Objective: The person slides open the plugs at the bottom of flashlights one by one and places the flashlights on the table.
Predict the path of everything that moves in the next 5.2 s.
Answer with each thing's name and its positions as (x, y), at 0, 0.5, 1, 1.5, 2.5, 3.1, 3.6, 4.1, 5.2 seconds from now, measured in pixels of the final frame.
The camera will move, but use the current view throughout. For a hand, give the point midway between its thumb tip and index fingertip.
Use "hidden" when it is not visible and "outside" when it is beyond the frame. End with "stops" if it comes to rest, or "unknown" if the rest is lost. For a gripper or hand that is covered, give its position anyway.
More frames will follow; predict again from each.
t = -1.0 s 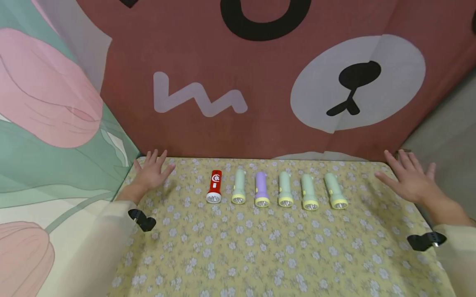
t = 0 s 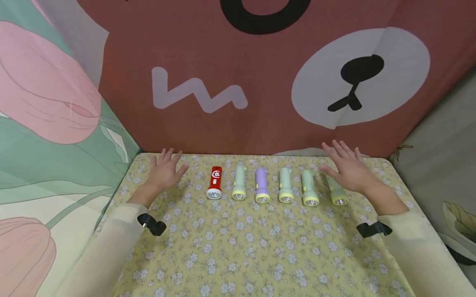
left hand: (185, 158) (193, 157) (197, 156) (200, 156) (207, 157) (209, 159) (213, 166) (216, 170) (216, 172)
right hand: (324, 155) (298, 156) (276, 160) (257, 164) (222, 176) (212, 184) stops

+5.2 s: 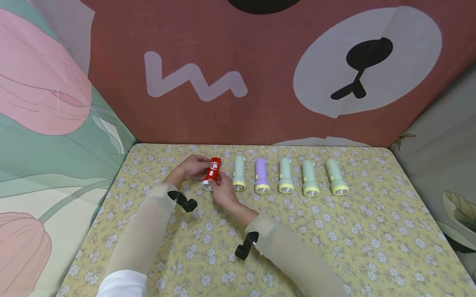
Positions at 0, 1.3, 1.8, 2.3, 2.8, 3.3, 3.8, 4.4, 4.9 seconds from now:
red flashlight: (212, 173) (209, 173) (207, 172) (208, 168) (210, 165) (216, 163) (223, 165) (237, 174) (245, 178)
left hand: (215, 163) (212, 161) (209, 159) (209, 155) (209, 151) (213, 149) (220, 153) (234, 163) (243, 169)
right hand: (212, 175) (211, 177) (211, 176) (212, 172) (214, 171) (219, 169) (227, 171) (242, 178) (250, 182)

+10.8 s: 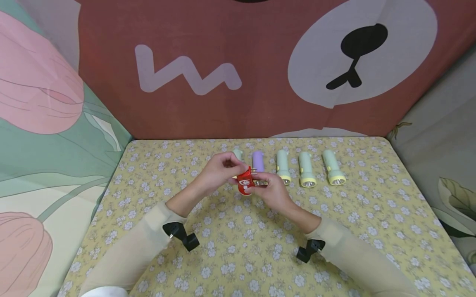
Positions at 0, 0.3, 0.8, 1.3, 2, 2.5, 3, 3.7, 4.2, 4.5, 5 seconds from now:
red flashlight: (245, 181) (245, 181) (245, 179) (245, 175) (243, 173) (241, 172) (235, 168) (225, 164) (215, 162) (209, 161) (201, 162)
left hand: (246, 169) (246, 169) (248, 167) (247, 162) (242, 156) (239, 154) (235, 150) (225, 146) (215, 145) (208, 144) (201, 145)
right hand: (247, 183) (246, 183) (247, 182) (246, 179) (246, 177) (247, 178) (241, 174) (230, 171) (220, 169) (213, 167) (204, 167)

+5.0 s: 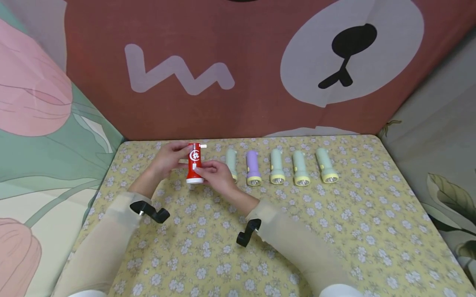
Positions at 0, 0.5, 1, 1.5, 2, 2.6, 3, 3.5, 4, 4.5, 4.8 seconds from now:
red flashlight: (195, 163) (188, 163) (186, 164) stops
left hand: (195, 146) (188, 146) (187, 148) (187, 151) (187, 152) (187, 152) (187, 152) (187, 152) (186, 152) (183, 150) (177, 147)
right hand: (198, 168) (191, 166) (189, 167) (190, 169) (189, 169) (189, 168) (190, 169) (190, 168) (190, 168) (191, 165) (190, 162)

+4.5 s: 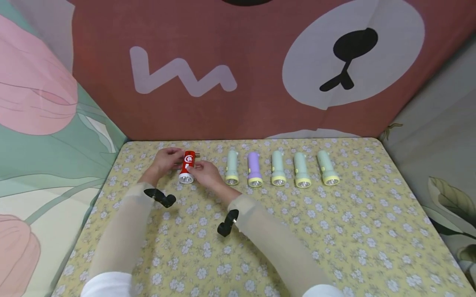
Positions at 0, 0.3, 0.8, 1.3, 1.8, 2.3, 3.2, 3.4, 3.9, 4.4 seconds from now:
left hand: (185, 151) (179, 148) (178, 148) (187, 147) (205, 146) (217, 147) (227, 151) (228, 152) stops
right hand: (193, 165) (192, 163) (195, 164) (202, 169) (218, 172) (228, 172) stops

